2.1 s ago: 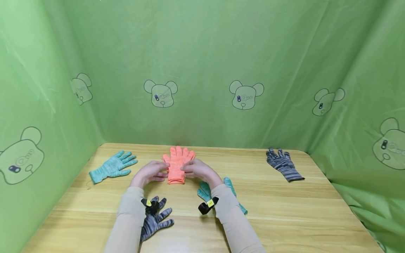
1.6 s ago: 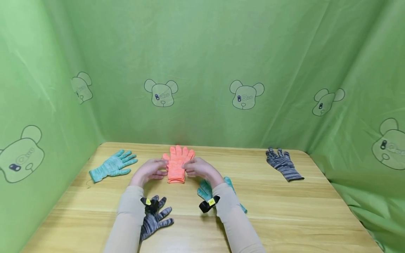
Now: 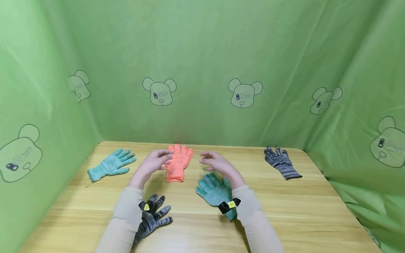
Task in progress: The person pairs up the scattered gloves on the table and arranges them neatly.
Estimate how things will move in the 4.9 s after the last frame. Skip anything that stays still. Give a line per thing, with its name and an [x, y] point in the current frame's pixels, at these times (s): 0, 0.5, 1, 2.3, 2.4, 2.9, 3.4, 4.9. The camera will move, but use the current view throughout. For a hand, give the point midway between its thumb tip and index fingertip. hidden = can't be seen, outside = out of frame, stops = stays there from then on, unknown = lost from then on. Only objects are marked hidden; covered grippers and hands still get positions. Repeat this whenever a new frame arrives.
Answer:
teal knit glove: [216, 193] [216, 193] [216, 193] [216, 193] [216, 193] [216, 193] [219, 193] [226, 184]
left hand: [182, 153] [173, 152] [161, 149] [127, 148] [125, 149] [121, 155] [122, 162] [118, 173]
right hand: [210, 157] [214, 161] [222, 166] [235, 184] [235, 185] [237, 187] [237, 188] [244, 183]

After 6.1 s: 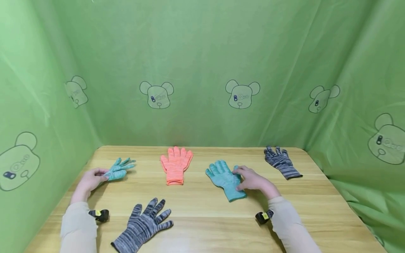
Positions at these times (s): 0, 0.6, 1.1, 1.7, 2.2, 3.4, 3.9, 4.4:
teal knit glove: [114, 172] [112, 168] [111, 163] [112, 159] [115, 156] [129, 150] [140, 146] [153, 144]
teal knit glove: [226, 179] [224, 173] [223, 171] [221, 169] [219, 168] stops
left hand: [119, 174] [119, 168] [119, 164] [120, 160] [123, 156] [136, 151] [146, 149] [159, 146]
right hand: [243, 180] [242, 174] [240, 171] [238, 169] [235, 168] [234, 166] [235, 165] [235, 160]

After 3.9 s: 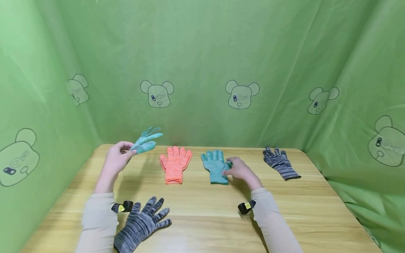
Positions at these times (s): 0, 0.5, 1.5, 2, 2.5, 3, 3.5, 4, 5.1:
teal knit glove: [140, 145] [153, 143] [176, 143] [182, 143] [189, 145] [194, 147] [200, 148] [205, 150] [211, 153]
left hand: [146, 147] [158, 145] [182, 146] [189, 148] [196, 150] [201, 152] [206, 154] [211, 156] [216, 157]
right hand: [234, 165] [234, 160] [232, 156] unknown

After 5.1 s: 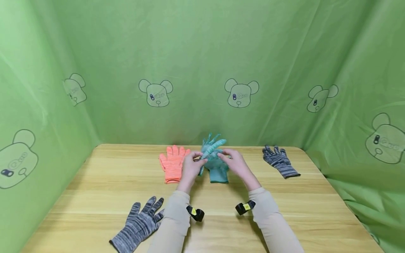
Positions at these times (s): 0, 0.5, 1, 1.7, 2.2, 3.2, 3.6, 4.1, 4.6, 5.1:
teal knit glove: [210, 153] [212, 153] [212, 154] [211, 154] [214, 153] [218, 149] [219, 147] [218, 151] [218, 154] [219, 157]
left hand: [216, 157] [218, 156] [219, 157] [219, 156] [220, 155] [223, 148] [223, 146] [222, 149] [217, 150] [218, 153]
right hand: [228, 155] [230, 153] [231, 153] [232, 152] [234, 151] [239, 148] [240, 147] [240, 149] stops

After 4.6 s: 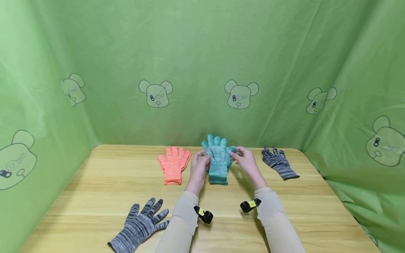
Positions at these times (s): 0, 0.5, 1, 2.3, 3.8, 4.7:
teal knit glove: [218, 155] [218, 158] [219, 160] [219, 163] [218, 166] [218, 166]
left hand: [217, 152] [218, 155] [218, 156] [217, 157] stops

